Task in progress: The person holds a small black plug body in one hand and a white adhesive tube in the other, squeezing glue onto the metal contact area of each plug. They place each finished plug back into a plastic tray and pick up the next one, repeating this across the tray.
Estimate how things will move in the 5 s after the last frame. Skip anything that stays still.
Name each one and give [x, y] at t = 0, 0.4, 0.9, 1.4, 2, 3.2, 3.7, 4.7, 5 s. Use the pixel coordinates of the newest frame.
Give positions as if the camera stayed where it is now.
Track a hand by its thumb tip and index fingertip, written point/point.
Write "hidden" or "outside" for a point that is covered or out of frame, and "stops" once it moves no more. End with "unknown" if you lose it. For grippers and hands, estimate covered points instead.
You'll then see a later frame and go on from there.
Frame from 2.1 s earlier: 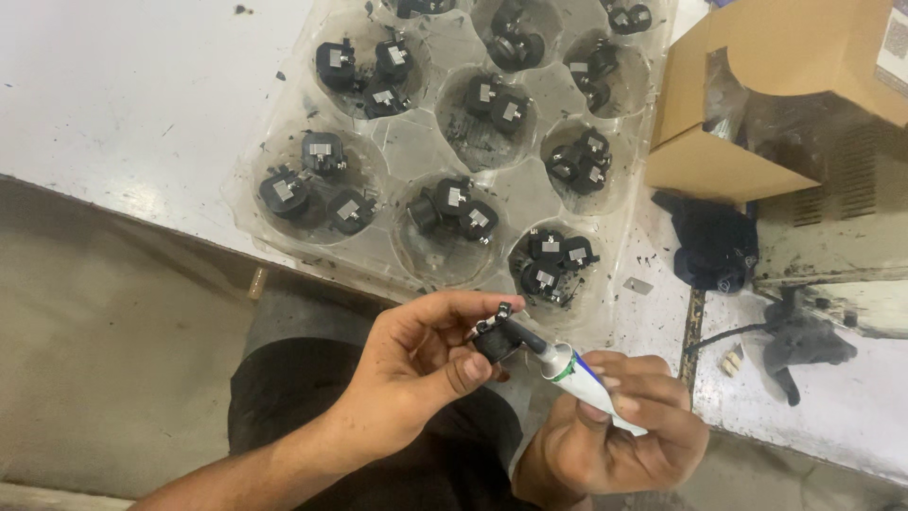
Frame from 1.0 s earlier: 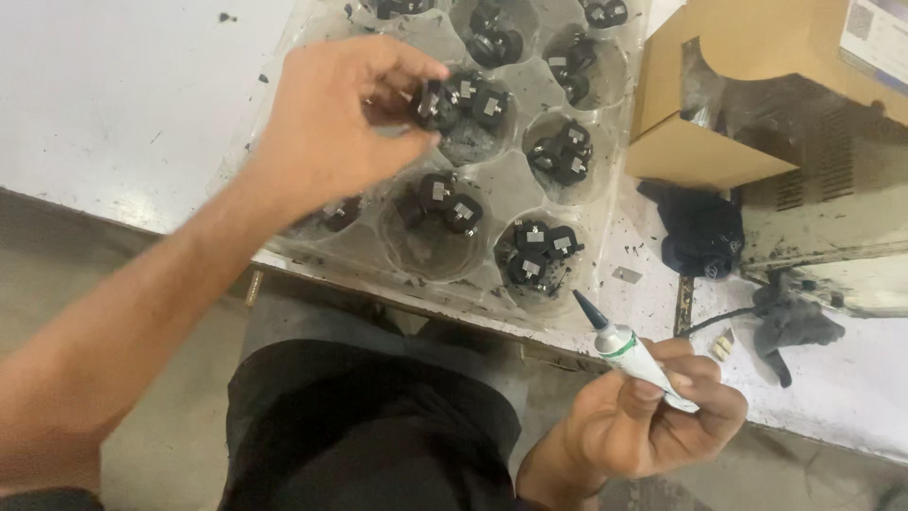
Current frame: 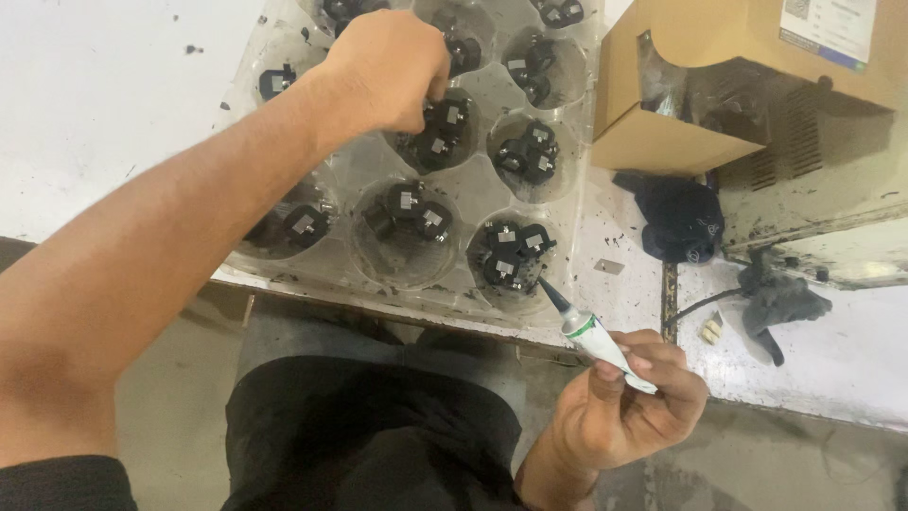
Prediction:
white adhesive tube: [596, 342] [631, 343] [567, 340] [515, 367] [513, 362] [519, 358] [514, 353] [596, 360] [589, 347]
small black plug body: hidden hidden [424, 278] [421, 288] [420, 289] [438, 323] [428, 315] [411, 119] [407, 119]
left hand: [410, 115]/[436, 96] [398, 123]/[410, 99] [437, 321]/[438, 238] [415, 316]/[431, 251] [422, 320]/[431, 252] [425, 343]/[448, 292] [414, 332]/[448, 291] [403, 145]/[384, 89] [467, 117]/[446, 65]
right hand: [611, 357]/[641, 365] [651, 367]/[668, 355] [579, 353]/[602, 353] [515, 364]/[552, 381] [523, 357]/[551, 377] [536, 357]/[567, 367] [528, 359]/[563, 366] [612, 374]/[642, 379] [597, 362]/[632, 377]

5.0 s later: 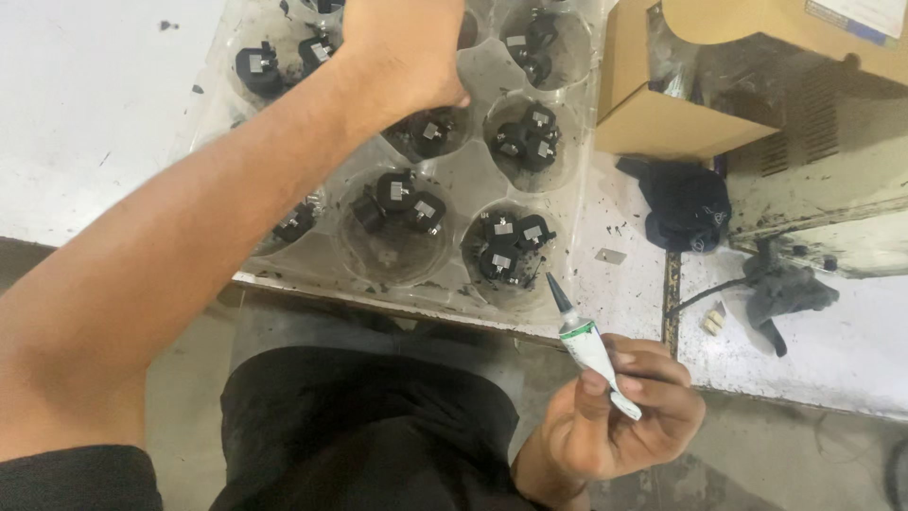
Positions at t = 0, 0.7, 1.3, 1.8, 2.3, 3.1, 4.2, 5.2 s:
white adhesive tube: [589, 352] [573, 339] [502, 355] [492, 362] [491, 362] [526, 357] [503, 356] [613, 384]
small black plug body: [433, 113] [425, 199] [412, 288] [407, 291] [407, 290] [429, 315] [410, 315] [430, 146]
left hand: [462, 100]/[438, 42] [442, 239]/[441, 150] [400, 315]/[419, 252] [402, 323]/[413, 257] [410, 323]/[413, 252] [407, 337]/[455, 290] [383, 328]/[446, 289] [461, 103]/[407, 64]
right hand: [598, 369]/[634, 385] [593, 355]/[625, 366] [510, 359]/[547, 391] [500, 367]/[534, 401] [500, 368]/[532, 401] [536, 349]/[571, 370] [522, 354]/[555, 379] [637, 401]/[673, 404]

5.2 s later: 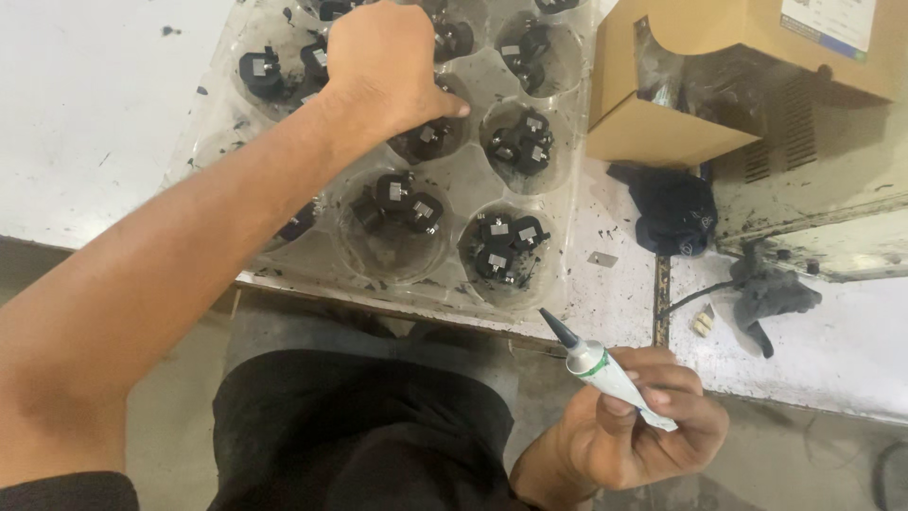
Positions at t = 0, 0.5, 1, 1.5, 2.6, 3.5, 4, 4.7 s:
white adhesive tube: [606, 375] [574, 357] [568, 338] [537, 360] [514, 381] [517, 375] [518, 368] [581, 369]
small black plug body: [429, 148] [435, 96] stops
small black plug body: [367, 212] [374, 212] [390, 257] [434, 299] [427, 305] [446, 333] [436, 327] [393, 253]
left hand: [458, 108]/[406, 70] [384, 233]/[368, 191] [391, 292]/[397, 213] [431, 324]/[439, 259] [416, 334]/[430, 263] [422, 350]/[451, 302] [418, 341]/[451, 295] [366, 260]/[404, 232]
right hand: [629, 389]/[663, 393] [594, 368]/[622, 374] [575, 371]/[606, 352] [546, 372]/[578, 378] [527, 379]/[551, 394] [535, 374]/[563, 391] [543, 374]/[569, 383] [598, 382]/[636, 387]

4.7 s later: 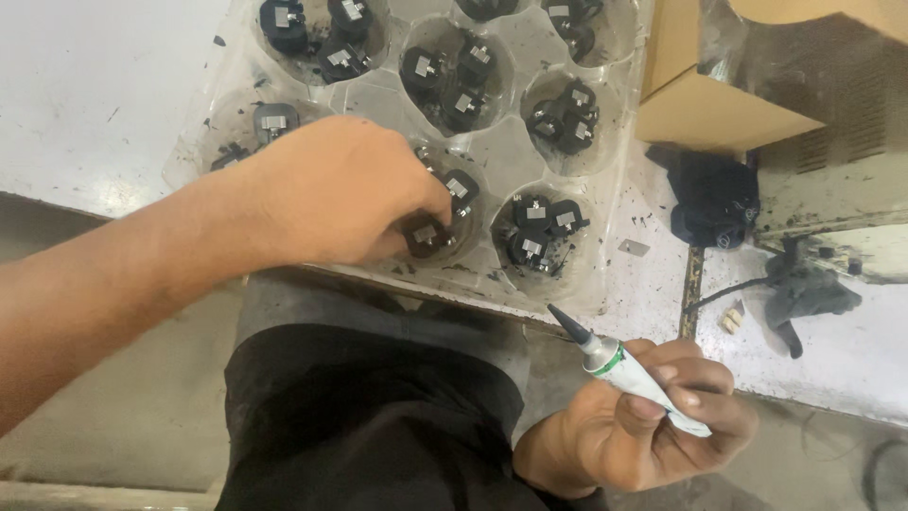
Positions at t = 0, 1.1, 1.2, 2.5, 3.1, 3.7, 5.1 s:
white adhesive tube: [629, 375] [615, 342] [613, 337] [536, 376] [540, 384] [548, 399] [552, 410]
small black plug body: hidden [405, 191] [402, 213] [459, 326] [454, 328] [443, 307] [433, 292]
left hand: [397, 241]/[439, 212] [407, 227]/[410, 158] [407, 249]/[406, 172] [435, 336]/[484, 304] [416, 332]/[483, 313] [426, 321]/[443, 266] [425, 307]/[436, 244]
right hand: [650, 391]/[690, 398] [641, 359]/[663, 357] [630, 354]/[655, 354] [546, 370]/[569, 395] [545, 381]/[574, 405] [564, 418]/[593, 425] [565, 411]/[600, 432]

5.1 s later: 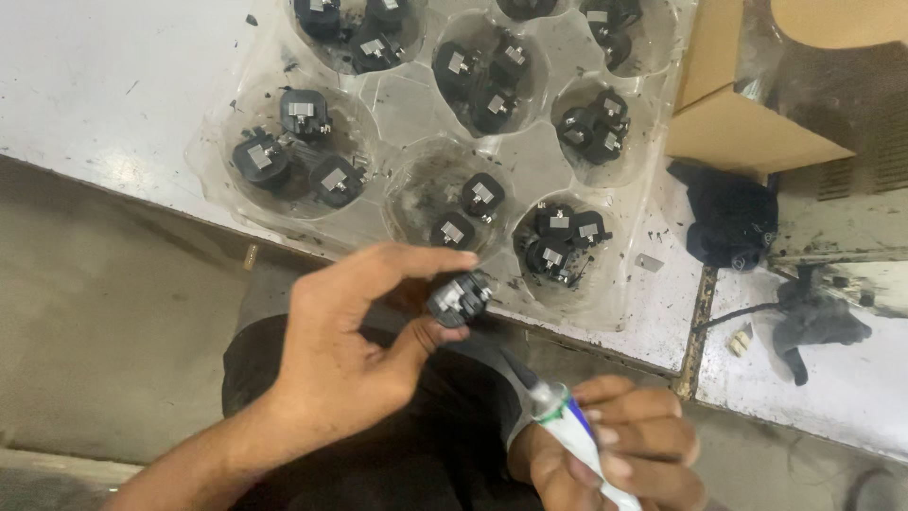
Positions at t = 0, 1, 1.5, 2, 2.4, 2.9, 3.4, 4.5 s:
white adhesive tube: [570, 429] [642, 405] [637, 388] [609, 387] [563, 386] [554, 371] [558, 372] [586, 387]
small black plug body: [457, 298] hidden hidden [417, 185] stops
small black plug body: [481, 194] hidden hidden [471, 260] [475, 281] [477, 287] [480, 283] [505, 334]
left hand: [449, 314]/[469, 251] [500, 206]/[485, 162] [526, 207]/[543, 124] [501, 306]/[496, 216] [461, 308]/[489, 243] [458, 313]/[484, 249] [465, 314]/[486, 246] [496, 363]/[515, 303]
right hand: [585, 432]/[619, 456] [665, 424]/[696, 436] [668, 405]/[697, 426] [634, 405]/[676, 424] [598, 395]/[640, 424] [577, 379]/[625, 414] [579, 386]/[622, 424] [612, 399]/[656, 442]

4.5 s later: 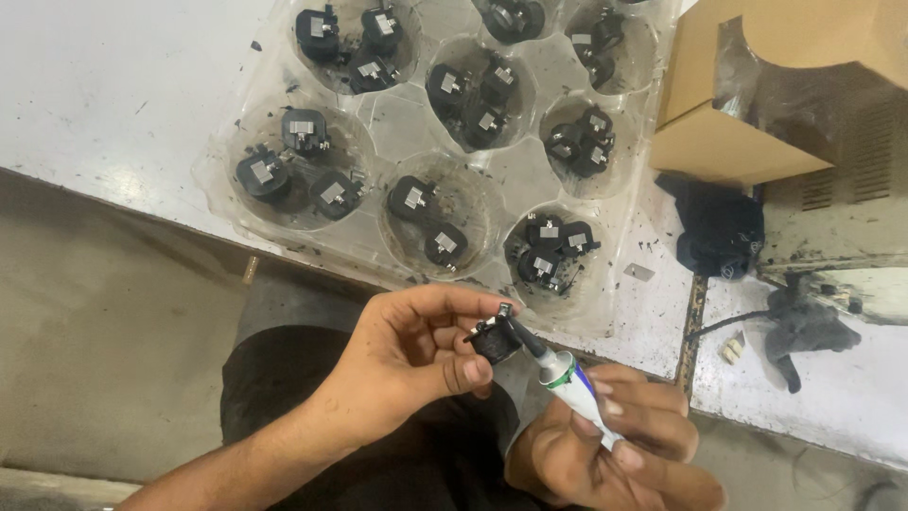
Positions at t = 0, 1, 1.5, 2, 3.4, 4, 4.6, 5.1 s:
white adhesive tube: [573, 389] [644, 419] [658, 421] [699, 423] [611, 379] [586, 387] [583, 395] [602, 424]
small black plug body: [495, 338] [457, 186] [478, 212] hidden [479, 215] stops
small black plug body: [539, 265] [539, 265] [539, 265] [539, 265] [504, 293] [515, 333] [513, 333] [499, 314]
left hand: [486, 366]/[505, 308] [454, 219]/[451, 153] [490, 243]/[454, 199] [557, 276]/[538, 228] [515, 328]/[533, 254] [498, 346]/[530, 301] [492, 340]/[541, 319] [476, 338]/[517, 279]
right hand: [597, 399]/[641, 441] [674, 426]/[708, 471] [692, 435]/[722, 470] [729, 439]/[738, 429] [611, 385]/[646, 397] [596, 384]/[621, 407] [594, 385]/[619, 416] [608, 421]/[643, 441]

